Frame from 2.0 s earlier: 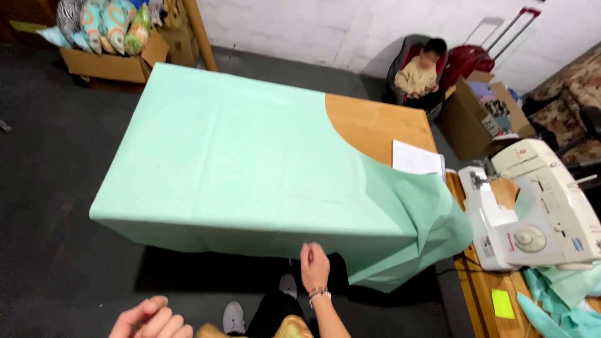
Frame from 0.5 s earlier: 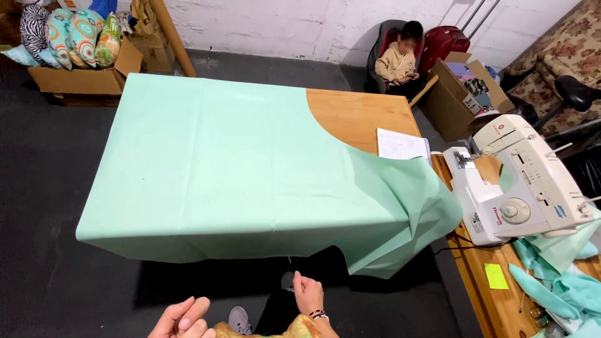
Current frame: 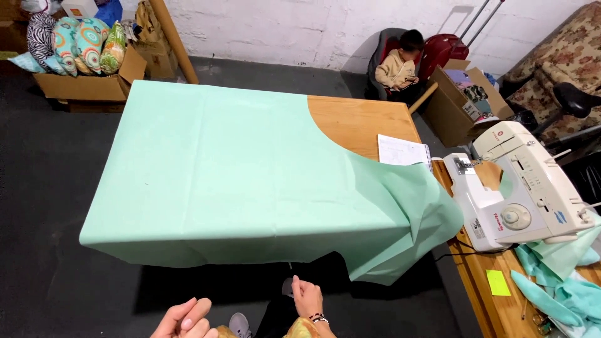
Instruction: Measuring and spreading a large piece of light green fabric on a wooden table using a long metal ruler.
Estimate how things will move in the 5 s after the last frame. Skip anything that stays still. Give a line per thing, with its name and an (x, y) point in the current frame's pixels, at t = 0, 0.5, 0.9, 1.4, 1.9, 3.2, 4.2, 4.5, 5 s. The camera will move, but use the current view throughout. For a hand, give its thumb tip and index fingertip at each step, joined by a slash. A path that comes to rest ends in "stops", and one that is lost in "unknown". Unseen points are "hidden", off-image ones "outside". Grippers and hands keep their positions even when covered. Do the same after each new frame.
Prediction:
large light green fabric: (249, 186) (249, 186) (249, 186) (249, 186) (267, 161) (234, 171) (163, 160) (158, 138) (148, 132)
right hand: (294, 277)/(305, 296) (293, 277)/(304, 296) (300, 273)/(309, 292) (331, 229)/(336, 249) (364, 168)/(368, 162) (361, 177)/(366, 176) (274, 166)/(272, 177) (264, 143)/(262, 153) (283, 123)/(285, 129)

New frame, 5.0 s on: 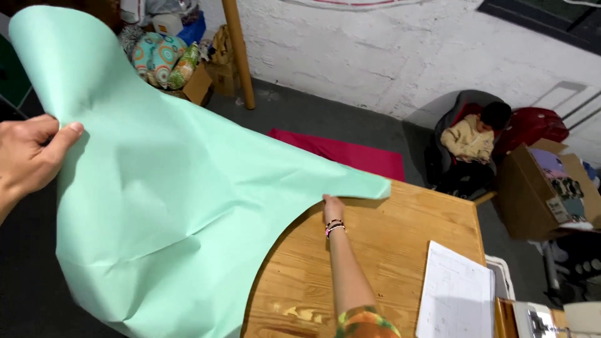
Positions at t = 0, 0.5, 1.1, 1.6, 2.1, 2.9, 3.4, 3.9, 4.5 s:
large light green fabric: (169, 197) (286, 226) (322, 242) (313, 239) (318, 249) (302, 239) (278, 214) (259, 223) (268, 241)
left hand: (76, 123)/(43, 153) (220, 135)/(200, 147) (258, 176)/(231, 164) (178, 248)/(157, 242) (169, 275)/(145, 273) outside outside (288, 326)/(266, 302) (403, 195)/(397, 205)
right hand: (324, 195)/(324, 204) outside outside outside outside unknown

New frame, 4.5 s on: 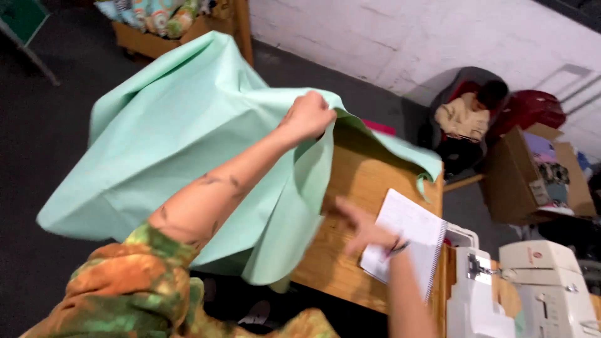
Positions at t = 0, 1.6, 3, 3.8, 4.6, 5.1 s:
large light green fabric: (202, 146) (245, 130) (263, 186) (271, 191) (264, 196) (253, 177)
left hand: (325, 116)/(317, 123) (129, 142)/(129, 139) (211, 272)/(213, 273) (221, 275)/(224, 276) (191, 265)/(196, 261) (64, 169)/(65, 170)
right hand: (340, 250)/(328, 202) (451, 139)/(463, 139) (509, 167)/(523, 169) (321, 305)/(327, 305) (334, 312)/(334, 308) (386, 250)/(393, 242)

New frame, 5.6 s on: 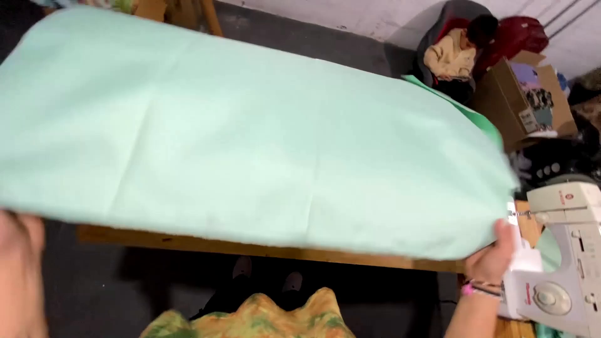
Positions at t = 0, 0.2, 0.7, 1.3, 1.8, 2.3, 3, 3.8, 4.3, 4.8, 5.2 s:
large light green fabric: (254, 146) (262, 176) (274, 184) (284, 190) (275, 190) (275, 187) (280, 189) (284, 188) (289, 189) (287, 206) (298, 233)
left hand: outside/(4, 137) (64, 261)/(62, 253) (102, 268)/(100, 272) (102, 287)/(102, 292) (98, 291)/(93, 307) (99, 292)/(94, 300) (145, 291)/(141, 297) (214, 290)/(209, 304) (212, 289)/(212, 294) (198, 303)/(190, 321) outside
right hand: (500, 222)/(498, 204) (437, 259)/(449, 261) (407, 274)/(407, 285) (405, 280)/(410, 285) (401, 282)/(407, 287) (401, 282)/(408, 288) (398, 280)/(406, 286) (397, 278)/(402, 281) (401, 281)/(402, 281) (414, 296)/(414, 307) (438, 327)/(429, 324)

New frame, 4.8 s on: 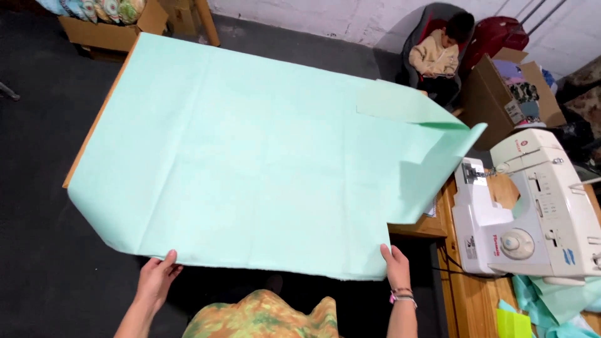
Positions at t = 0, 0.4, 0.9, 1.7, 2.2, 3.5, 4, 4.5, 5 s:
large light green fabric: (258, 160) (269, 184) (261, 188) (254, 178) (256, 159) (254, 122) (251, 118) (262, 119) (275, 122)
left hand: (174, 250)/(165, 265) (160, 293)/(161, 298) (152, 310)/(156, 312) (155, 314)/(159, 300) (154, 308)/(155, 292) (123, 145)/(86, 142) (116, 148)/(92, 134) (223, 149)/(211, 132) (223, 147)/(214, 130)
right hand: (382, 246)/(382, 257) (402, 269)/(397, 272) (409, 262)/(400, 255) (374, 221)/(371, 201) (361, 196)/(344, 183) (369, 170)/(388, 170) (360, 166)/(371, 168) (373, 195)/(390, 169) (407, 209)/(415, 204)

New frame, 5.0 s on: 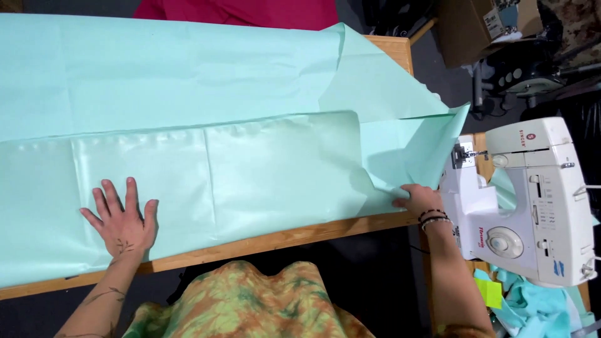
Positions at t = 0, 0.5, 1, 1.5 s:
large light green fabric: (216, 136) (204, 140) (212, 139) (211, 140)
left hand: (153, 203)/(130, 179) (158, 205)/(132, 182) (134, 211)/(97, 204) (137, 229)/(105, 220)
right hand: (393, 204)/(401, 194) (377, 196)/(382, 189) (375, 187)/(381, 182) (367, 187)/(377, 178)

